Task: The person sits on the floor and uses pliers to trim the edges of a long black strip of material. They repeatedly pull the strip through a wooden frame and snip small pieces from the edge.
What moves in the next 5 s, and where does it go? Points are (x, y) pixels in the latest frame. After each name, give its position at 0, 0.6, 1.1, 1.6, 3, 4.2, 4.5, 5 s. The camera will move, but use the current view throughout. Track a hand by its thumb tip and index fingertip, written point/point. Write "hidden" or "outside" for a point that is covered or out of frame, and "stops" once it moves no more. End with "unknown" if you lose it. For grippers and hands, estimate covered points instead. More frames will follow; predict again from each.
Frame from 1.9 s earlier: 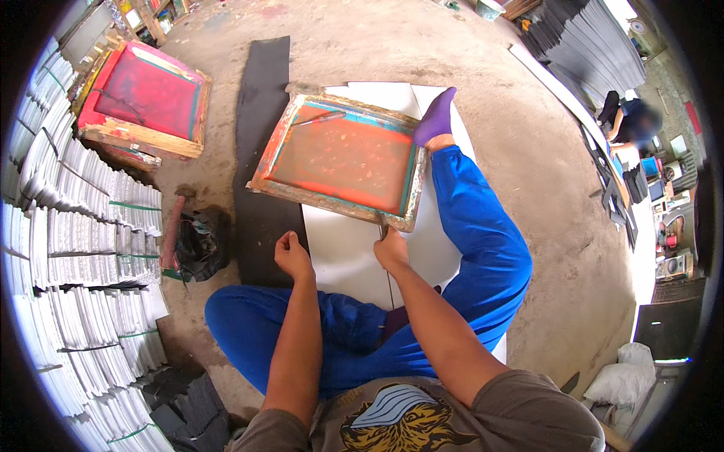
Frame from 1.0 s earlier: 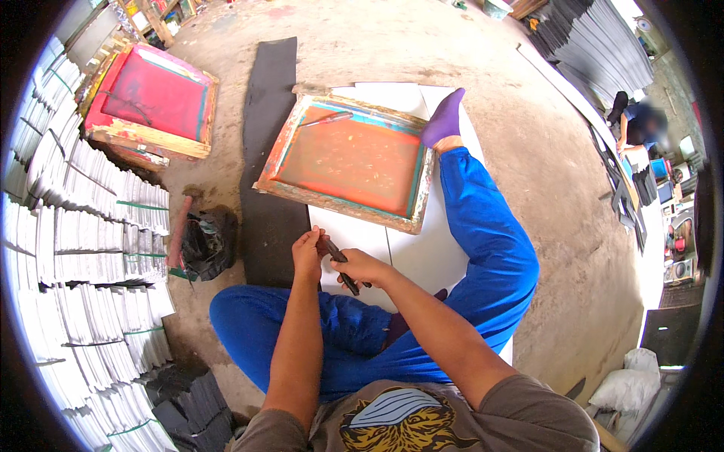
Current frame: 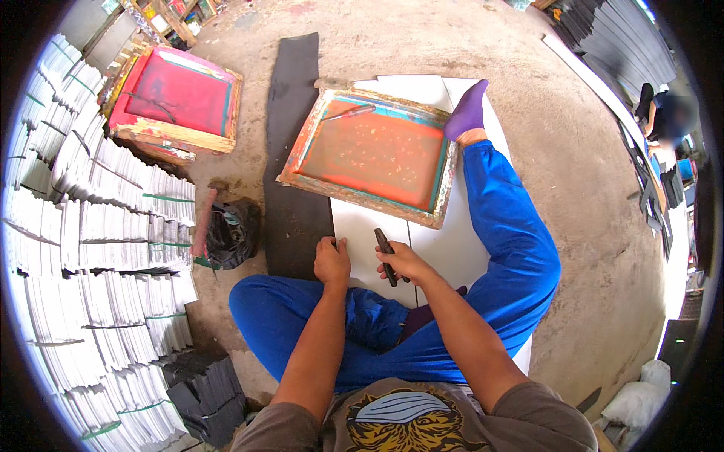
dark metal pliers: (386, 251) (389, 250) (389, 252) (391, 251) (413, 232) (414, 240) (412, 241) (412, 225)
left hand: (342, 240)/(333, 242) (298, 235)/(293, 236) (350, 259)/(334, 263) (344, 260)/(340, 260) (340, 231)/(333, 234) (354, 229)/(348, 232) stops
right hand: (378, 254)/(377, 251) (381, 254)/(381, 251) (382, 254)/(380, 249) (384, 255)/(383, 251) (412, 229)/(414, 234) stops

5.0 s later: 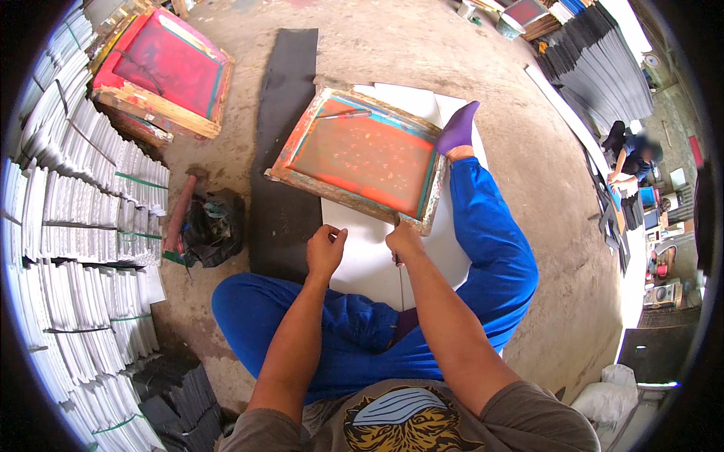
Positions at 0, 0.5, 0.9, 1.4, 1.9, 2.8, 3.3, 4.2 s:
dark metal pliers: (397, 232) (394, 232) (397, 235) (398, 231) (396, 230) (344, 255) (384, 235) (395, 229)
left hand: (345, 231)/(337, 234) (345, 232)/(337, 234) (343, 233)/(335, 236) (345, 234)/(337, 236) (347, 235)/(338, 238) (323, 224)/(325, 229) (290, 220)/(296, 230) (305, 218)/(310, 227)
right hand: (396, 237)/(394, 243) (392, 240)/(391, 244) (398, 242)/(398, 244) (401, 240)/(401, 242) (397, 242)/(399, 236) (337, 260)/(338, 260) (381, 244)/(389, 243) (399, 240)/(400, 233)

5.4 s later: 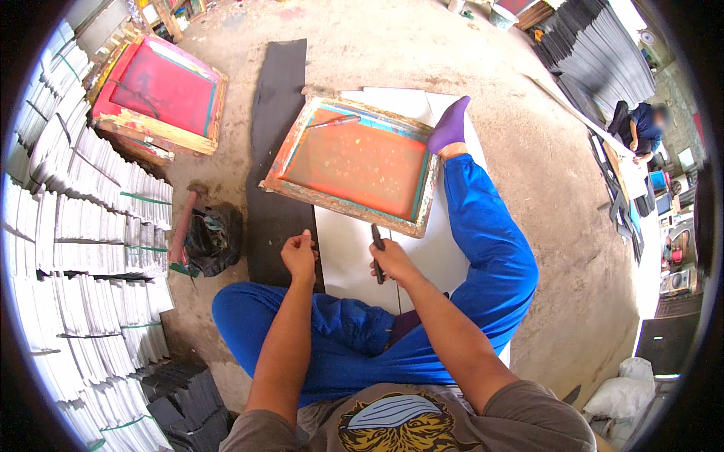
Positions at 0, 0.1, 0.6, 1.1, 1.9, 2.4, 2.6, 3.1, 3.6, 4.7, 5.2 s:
dark metal pliers: (379, 245) (388, 240) (388, 235) (385, 235) (348, 262) (392, 232) (394, 228) (394, 224) (390, 224) (386, 232) (393, 231)
left hand: (309, 230)/(310, 238) (300, 230)/(301, 238) (299, 228)/(301, 236) (303, 227)/(306, 235) (333, 237)/(334, 239) (293, 232)/(293, 236) (292, 231)/(291, 235) (298, 228)/(298, 234) (304, 227)/(303, 232) (303, 229)/(303, 234) (309, 227)/(309, 233)
right hand: (370, 246)/(373, 252) (379, 241)/(382, 247) (381, 236)/(385, 236) (385, 246)/(388, 237) (340, 270)/(342, 269) (398, 241)/(399, 239) (399, 237)/(400, 235) (399, 239)/(399, 237) (396, 236)/(398, 236) (390, 246)/(393, 235) (392, 240)/(399, 237)

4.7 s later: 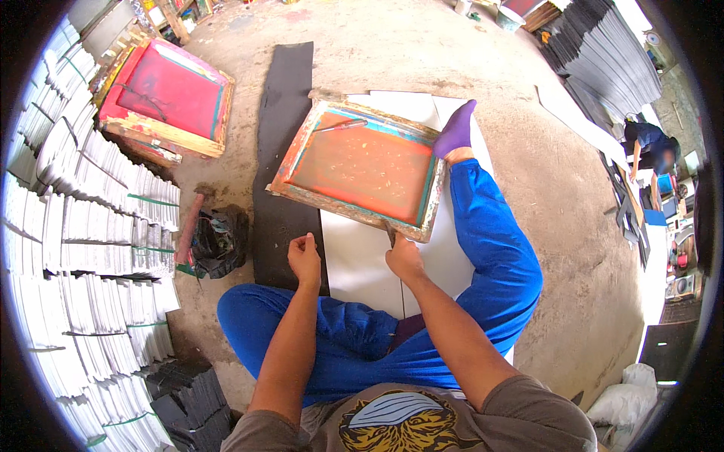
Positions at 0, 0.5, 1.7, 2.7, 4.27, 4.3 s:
dark metal pliers: (391, 236) (398, 235) (391, 243) (350, 263) (383, 233) (383, 234)
left hand: (309, 233)/(309, 238) (315, 231)/(315, 236) (332, 234)/(333, 236) (290, 233)/(300, 247) (313, 229)/(325, 242) (313, 230)/(325, 243)
right hand: (396, 250)/(398, 239) (398, 245)/(404, 241) (392, 257)/(394, 247) (343, 265)/(341, 267) (381, 244)/(388, 239) (381, 245)/(388, 239)

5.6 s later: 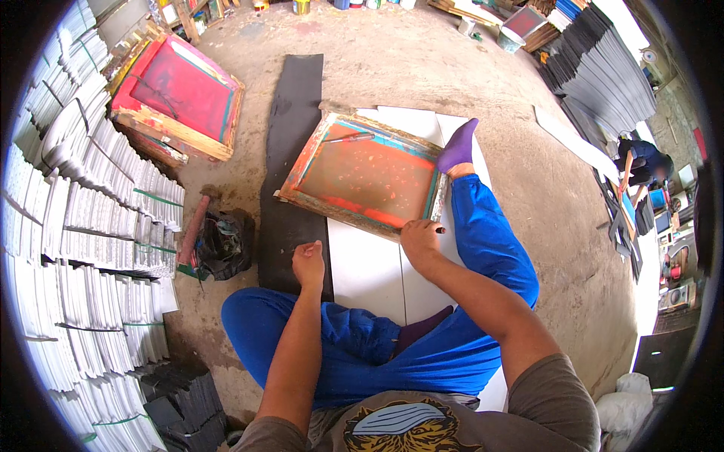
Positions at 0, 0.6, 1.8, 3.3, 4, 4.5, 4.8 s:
dark metal pliers: (425, 229) (408, 240) (402, 254) (380, 272) stops
left hand: (319, 242)/(314, 247) (326, 238)/(323, 244) (384, 267)/(384, 232) (397, 239)/(397, 234) (391, 240)/(390, 237) (397, 238)/(395, 236) (386, 235)/(384, 233)
right hand: (416, 235)/(421, 225) (409, 247)/(412, 241) (400, 263)/(407, 260) (377, 279)/(381, 283) stops

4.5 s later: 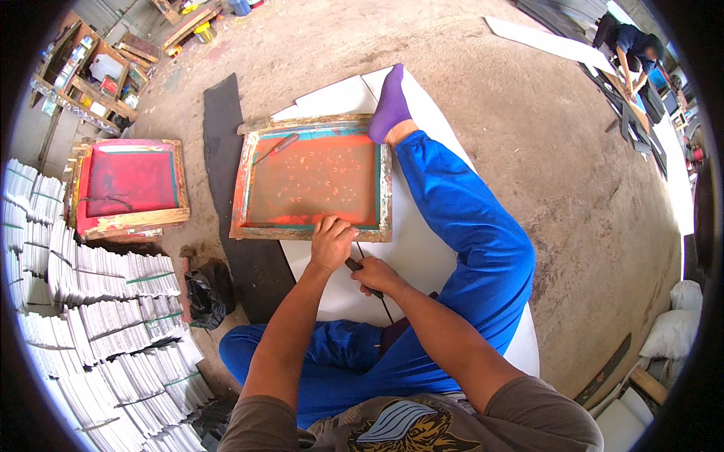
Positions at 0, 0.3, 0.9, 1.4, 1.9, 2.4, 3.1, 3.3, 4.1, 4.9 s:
dark metal pliers: (356, 268) (354, 268) (357, 266) (355, 267) (357, 265) (359, 266) (364, 264) (363, 264) (362, 263) (369, 238)
wooden frame with orange screen: (315, 177) (314, 179) (314, 178) (313, 178) (312, 180) (312, 180) (311, 181) (307, 184) (302, 186) (310, 177)
left hand: (357, 234)/(354, 232) (344, 235)/(341, 234) (349, 237)/(346, 230) (349, 235)/(343, 229) (317, 223)/(319, 225) (275, 221)/(281, 229) (253, 233)/(249, 228) (239, 244)/(235, 243) (214, 235)/(220, 237) (255, 229)/(253, 230)
right hand: (355, 276)/(361, 279) (354, 276)/(359, 279) (355, 274)/(360, 276) (352, 274)/(358, 276) (354, 272)/(358, 276) (355, 272)/(358, 273) (358, 269)/(363, 271) (357, 269)/(363, 271) (356, 271)/(361, 271) (368, 240)/(369, 222)

